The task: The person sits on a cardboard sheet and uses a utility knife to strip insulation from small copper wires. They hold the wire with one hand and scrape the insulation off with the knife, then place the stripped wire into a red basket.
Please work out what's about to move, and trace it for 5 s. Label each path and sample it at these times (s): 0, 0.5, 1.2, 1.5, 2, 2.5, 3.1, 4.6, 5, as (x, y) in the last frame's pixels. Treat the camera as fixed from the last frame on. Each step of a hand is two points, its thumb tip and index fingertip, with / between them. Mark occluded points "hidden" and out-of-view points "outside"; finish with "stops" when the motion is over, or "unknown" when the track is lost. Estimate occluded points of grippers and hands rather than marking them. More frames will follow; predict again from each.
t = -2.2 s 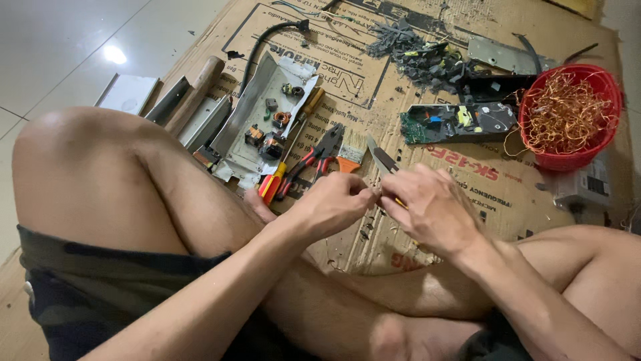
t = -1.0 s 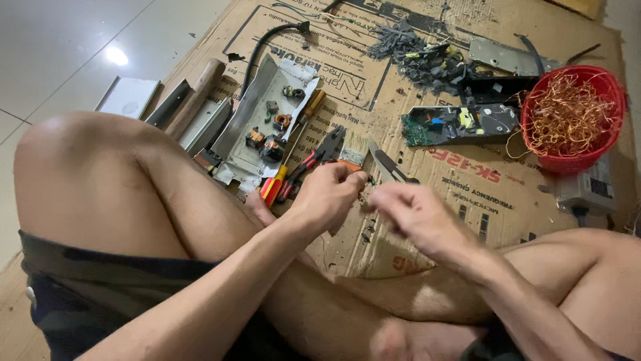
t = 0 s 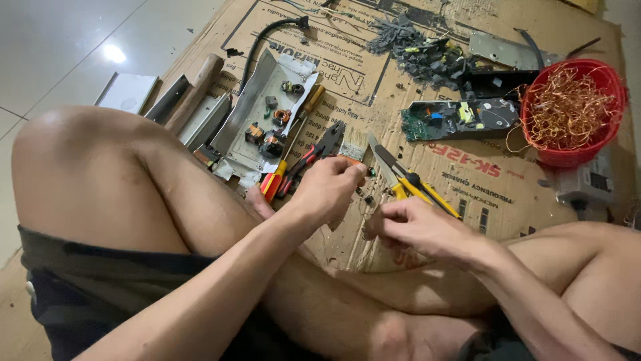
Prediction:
left hand: (368, 167)/(369, 187) (364, 182)/(357, 196) (364, 175)/(361, 187) (359, 166)/(355, 181) (359, 167)/(352, 189) (358, 166)/(356, 180) (355, 164)/(351, 179) (362, 173)/(358, 186) (354, 172)/(353, 187)
right hand: (370, 224)/(368, 237) (404, 172)/(398, 169) (366, 162)/(371, 195) (370, 176)/(363, 196) (372, 189)/(373, 202) (400, 144)/(401, 135) (366, 176)/(369, 168) (370, 196)/(361, 196) (357, 180)/(359, 183)

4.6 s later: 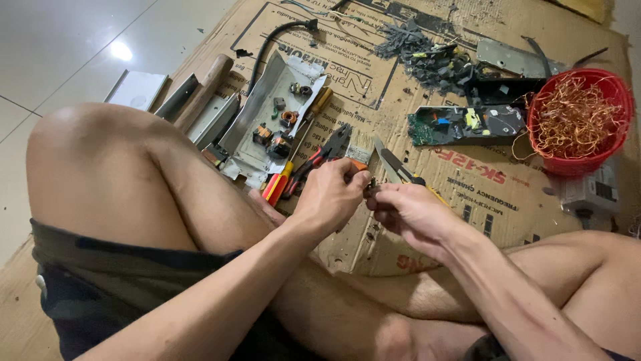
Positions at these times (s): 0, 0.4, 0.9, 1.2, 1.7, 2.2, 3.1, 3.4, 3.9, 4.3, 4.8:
small copper-wound ring coil: (372, 185) (362, 176) (388, 201) (392, 208) (386, 211) (387, 216) (380, 208) (377, 194) (371, 192) (372, 198) (371, 192)
left hand: (368, 176)/(364, 190) (360, 175)/(359, 191) (383, 192)/(376, 208) (390, 206)/(382, 210) (376, 205)/(374, 213) (380, 213)/(378, 222) (379, 212)/(374, 223) (375, 195)/(372, 211) (370, 195)/(366, 206) stops
right hand: (375, 200)/(365, 199) (362, 183)/(364, 187) (385, 209)/(380, 207) (390, 217)/(385, 217) (381, 220)/(376, 228) (385, 221)/(377, 225) (408, 190)/(400, 195) (369, 236)/(367, 252) (394, 213)/(402, 231) (371, 227)/(368, 240) (389, 206)/(378, 226)

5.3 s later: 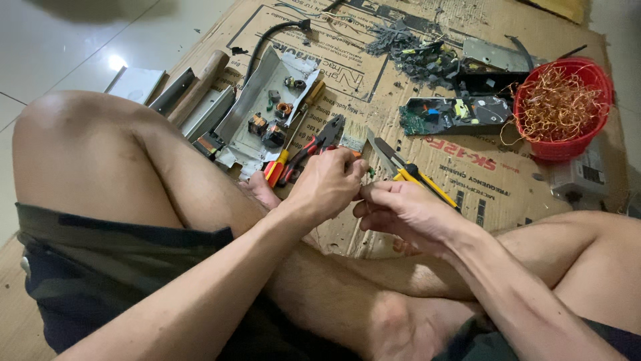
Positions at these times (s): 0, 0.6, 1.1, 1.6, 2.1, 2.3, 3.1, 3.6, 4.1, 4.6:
small copper-wound ring coil: (369, 171) (379, 169) (380, 168) (376, 179) (382, 179) (378, 176) (377, 187) (381, 186) (393, 168) (399, 177)
left hand: (363, 163)/(359, 177) (367, 166)/(370, 187) (371, 164)/(371, 185) (366, 178)/(365, 182) (370, 177)/(367, 182) (366, 169)/(370, 178) (366, 173)/(362, 177) (369, 174)/(371, 178) (362, 181)/(364, 188) (387, 199)/(392, 209)
right hand: (355, 192)/(351, 201) (387, 182)/(385, 196) (374, 179)/(366, 175) (390, 176)/(379, 189) (390, 177)/(372, 195) (384, 167)/(378, 194) (381, 191)/(379, 207) (385, 199)/(384, 205) (392, 178)/(376, 190) (409, 177)/(399, 195)

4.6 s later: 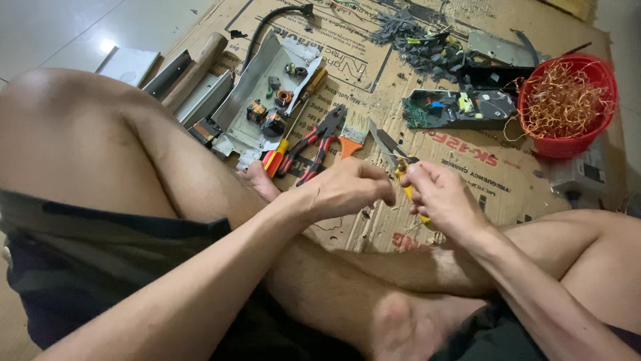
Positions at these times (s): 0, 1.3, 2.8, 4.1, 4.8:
small copper-wound ring coil: (403, 168) (381, 164) (388, 149) (381, 167) (380, 177)
thin copper wire strand: hidden (376, 251) (410, 147) (350, 168) (353, 180)
left hand: (392, 191)/(396, 201) (370, 153)/(368, 173) (377, 153)/(379, 165) (382, 160)/(372, 156) (386, 168)/(377, 175)
right hand: (413, 170)/(402, 188) (386, 162)/(382, 182) (419, 119)/(421, 146) (397, 174)/(378, 177) (382, 185)/(385, 176)

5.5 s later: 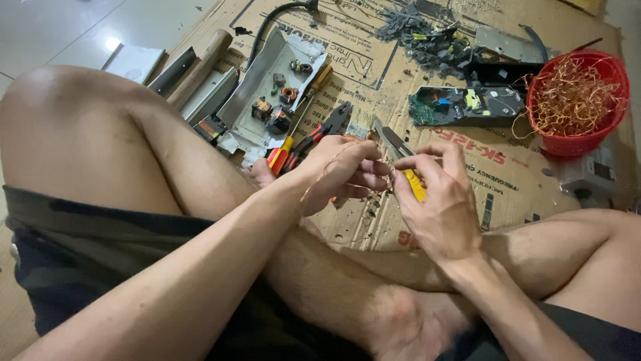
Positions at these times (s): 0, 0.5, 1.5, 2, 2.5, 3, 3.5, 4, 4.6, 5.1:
small copper-wound ring coil: (389, 174) (388, 172) (392, 146) (380, 136) (398, 177) (388, 155) (369, 155) (391, 189) (398, 195) (383, 142)
thin copper wire strand: (335, 162) (385, 174) (464, 234) (436, 217) (419, 174) (412, 199) (414, 163) (432, 147) (431, 168) (476, 226)
left hand: (383, 154)/(386, 161) (375, 154)/(383, 164) (391, 160)/(394, 157) (384, 148)/(390, 160) (395, 190)/(388, 207) (380, 158)/(382, 172) (362, 153)/(365, 175) (397, 186)/(378, 205) (395, 192)/(387, 201) (379, 141)/(381, 154)
right hand: (404, 172)/(400, 167) (397, 188)/(380, 195) (409, 181)/(400, 171) (407, 148)/(394, 159) (415, 150)/(413, 168) (401, 188)/(396, 200) (426, 159)/(418, 175) (437, 136)/(432, 141) (433, 165)/(427, 170) (406, 186)/(414, 212)

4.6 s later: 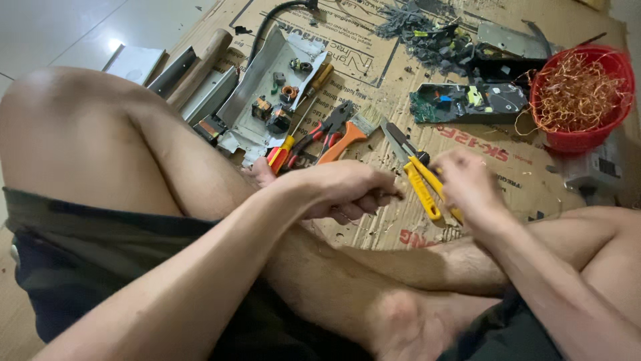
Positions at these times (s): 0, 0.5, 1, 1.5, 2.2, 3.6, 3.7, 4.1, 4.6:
small copper-wound ring coil: (399, 194) (384, 140) (399, 174) (376, 151) (390, 160) (365, 149) (373, 138) (366, 145) (377, 138)
thin copper wire strand: (433, 165) (479, 223) (546, 242) (521, 291) (533, 280) (534, 289) (533, 285) (548, 288) (564, 285)
left hand: (395, 190)/(388, 200) (379, 139)/(382, 152) (397, 174)/(386, 187) (368, 151)/(370, 163) (383, 161)/(383, 174) (357, 141)/(363, 163) (369, 143)/(372, 151) (361, 145)/(365, 167) (370, 141)/(372, 152)
right hand: (435, 163)/(428, 168) (408, 184)/(416, 210) (400, 162)/(386, 185) (393, 172)/(394, 190) (393, 181)/(383, 195) (384, 183)/(392, 205) (396, 182)/(394, 202) (407, 167)/(418, 190) (429, 160)/(433, 184)

